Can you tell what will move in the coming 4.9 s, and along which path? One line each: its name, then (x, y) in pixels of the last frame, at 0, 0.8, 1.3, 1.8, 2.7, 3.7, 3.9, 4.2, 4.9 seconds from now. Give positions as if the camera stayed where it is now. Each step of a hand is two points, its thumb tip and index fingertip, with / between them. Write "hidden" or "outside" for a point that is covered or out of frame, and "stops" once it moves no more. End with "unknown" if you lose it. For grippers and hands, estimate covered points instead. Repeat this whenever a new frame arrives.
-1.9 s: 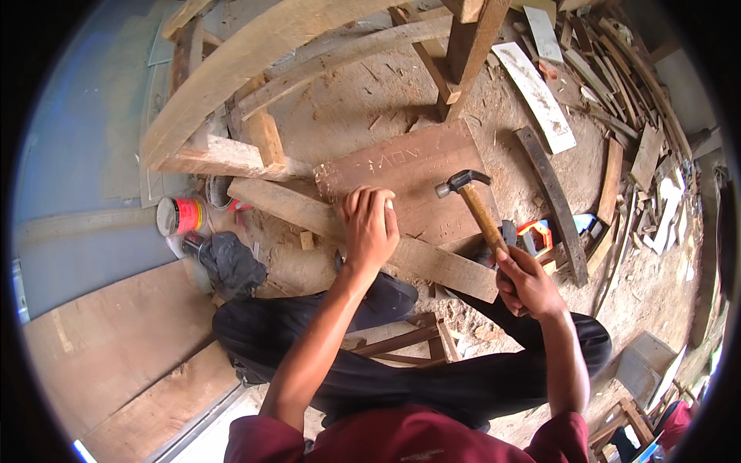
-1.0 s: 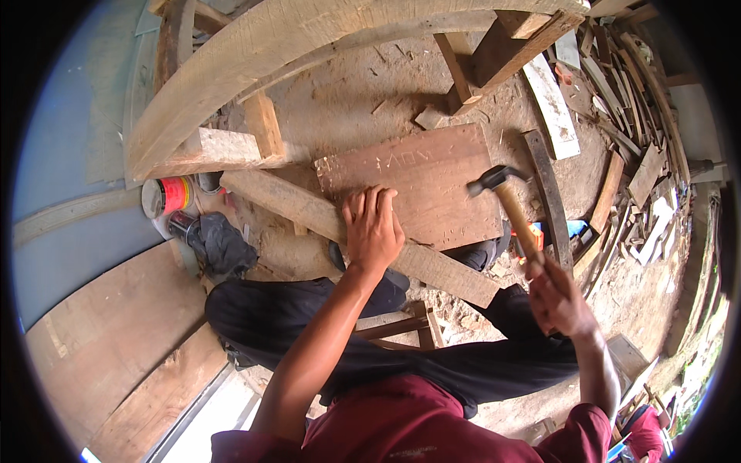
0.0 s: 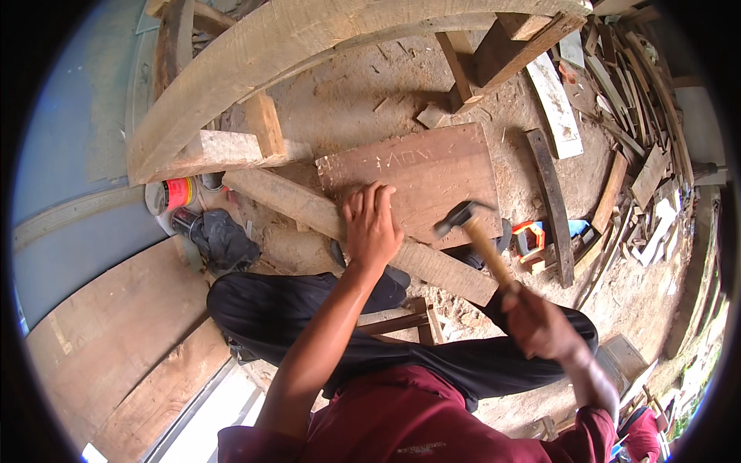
claw hammer with wooden handle: (486, 249) (490, 247) (517, 220) (478, 222) (471, 216) (472, 213) (472, 216) (471, 280) (456, 289)
left hand: (386, 212)/(388, 190) (385, 208)/(389, 187) (386, 208)/(390, 189) (403, 219)/(405, 208) (410, 234)/(413, 230) (415, 245)/(419, 244) stops
right hand: (516, 300)/(512, 303) (519, 301)/(514, 308) (530, 268)/(523, 283) (476, 263)/(478, 273) (464, 254)/(470, 264) (464, 254)/(471, 265) (465, 259)/(472, 266) (469, 323)/(481, 304) (458, 334)/(466, 321)

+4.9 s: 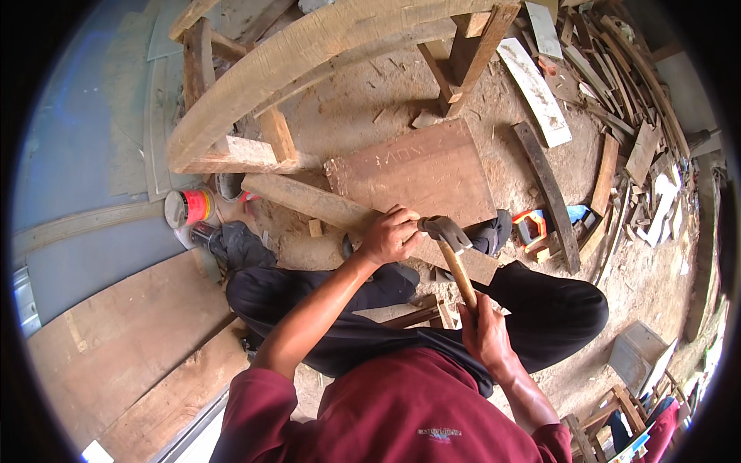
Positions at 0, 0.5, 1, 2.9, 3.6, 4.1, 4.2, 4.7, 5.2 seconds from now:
claw hammer with wooden handle: (457, 269) (464, 269) (477, 267) (478, 235) (497, 227) (470, 216) (474, 207) (482, 213) (441, 234)
curved wooden plank with nails: (370, 225) (370, 223) (372, 225) (369, 228) (370, 227) (361, 215) (360, 225) (345, 225) (357, 213)
left hand: (420, 233)/(419, 230) (426, 233)/(422, 229) (429, 237)/(421, 229) (376, 208)/(379, 192) (380, 197)/(380, 187) (397, 234)/(388, 204) (393, 249)/(384, 211) (377, 219)/(360, 199) (394, 195)/(368, 179)
right hand: (464, 312)/(470, 298) (466, 309)/(474, 297) (468, 307)/(477, 301) (507, 262)/(509, 284) (504, 272)/(510, 279) (467, 259)/(487, 242) (468, 252)/(488, 234) (466, 251)/(479, 248) (442, 273)/(452, 276)

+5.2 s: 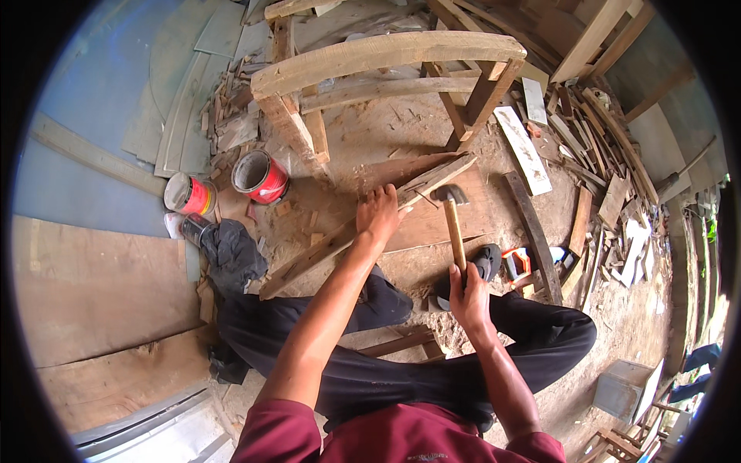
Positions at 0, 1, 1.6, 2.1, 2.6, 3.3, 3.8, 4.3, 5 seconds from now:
claw hammer with wooden handle: (455, 231) (480, 226) (460, 238) (443, 200) (442, 190) (460, 180) (471, 189) (472, 191) (463, 213)
curved wooden plank with nails: (370, 221) (371, 222) (368, 221) (361, 223) (320, 164) (377, 76) (427, 78) (432, 78) (457, 85)
left hand: (407, 209)/(387, 192) (410, 211)/(388, 189) (406, 206)/(392, 184) (297, 247)/(305, 245) (237, 130)/(225, 132) outside outside outside outside
right hand: (455, 268)/(461, 274) (471, 264)/(476, 269) (464, 271)/(469, 268) (454, 231)/(467, 222) (454, 227)/(467, 216) (463, 223)/(475, 211) (460, 222)/(471, 216) (467, 224)/(474, 220) (443, 226)/(446, 224)

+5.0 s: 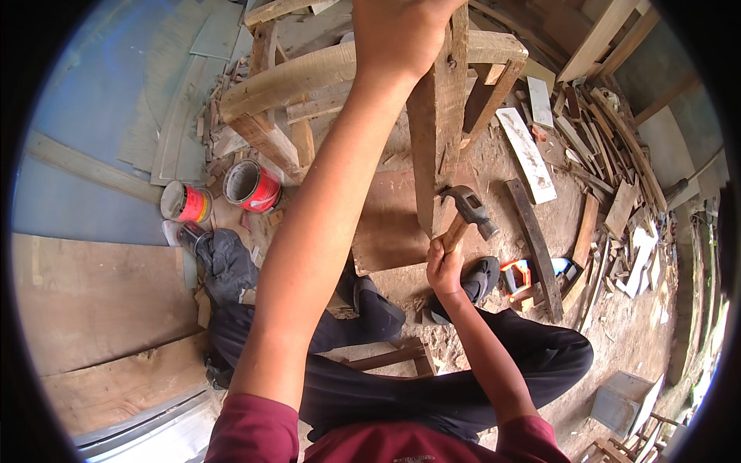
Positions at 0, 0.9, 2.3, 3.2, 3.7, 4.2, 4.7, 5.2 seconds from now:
claw hammer with wooden handle: (457, 228) (458, 223) (462, 236) (470, 234) (459, 231) (457, 223) (473, 232) (459, 228)
curved wooden plank with nails: (438, 98) (418, 103) (448, 114) (466, 120) (456, 110) (447, 98) (469, 113) (438, 100)
right hand: (436, 243)/(439, 240) (438, 250)/(447, 246) (439, 270)/(438, 278) (472, 224)/(456, 235) (443, 223)/(443, 220) (445, 217)/(443, 210) (463, 220)/(466, 222) (447, 222)/(456, 209)

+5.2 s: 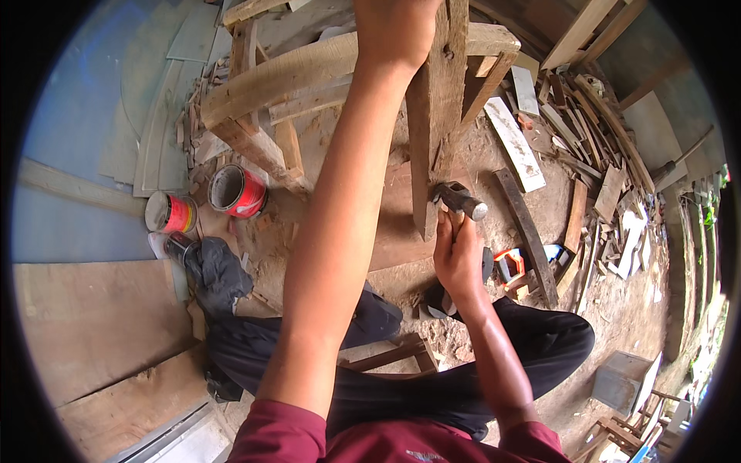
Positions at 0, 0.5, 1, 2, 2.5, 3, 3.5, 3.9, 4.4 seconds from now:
curved wooden plank with nails: (437, 98) (456, 114) (474, 111) (435, 98) (431, 100) (450, 113) (454, 102) (462, 106) (439, 85)
right hand: (443, 220)/(451, 206) (444, 229)/(445, 224) (446, 225)/(443, 221) (442, 216)/(443, 214) (439, 215)/(437, 207) (445, 219)/(452, 209) (438, 221)/(441, 217) (434, 230)/(435, 226) (428, 217)/(430, 210)

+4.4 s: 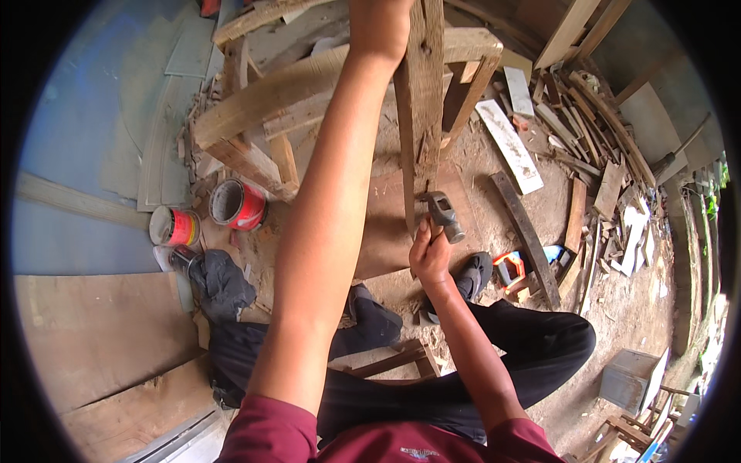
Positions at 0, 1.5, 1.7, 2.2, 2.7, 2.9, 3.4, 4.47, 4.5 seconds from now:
claw hammer with wooden handle: (435, 228) (435, 227) (437, 232) (441, 227) (439, 228) (438, 231) (449, 232) (415, 239) (417, 240)
curved wooden plank with nails: (419, 95) (395, 97) (402, 102) (406, 109) (412, 103) (417, 105) stops
right hand: (421, 225)/(423, 217) (421, 218)/(422, 217) (423, 224)/(426, 218) (429, 226)/(435, 215) (421, 228)/(428, 219) (423, 225)/(427, 226) (433, 226)/(432, 227) (410, 245)/(418, 227) (410, 244)/(418, 226)

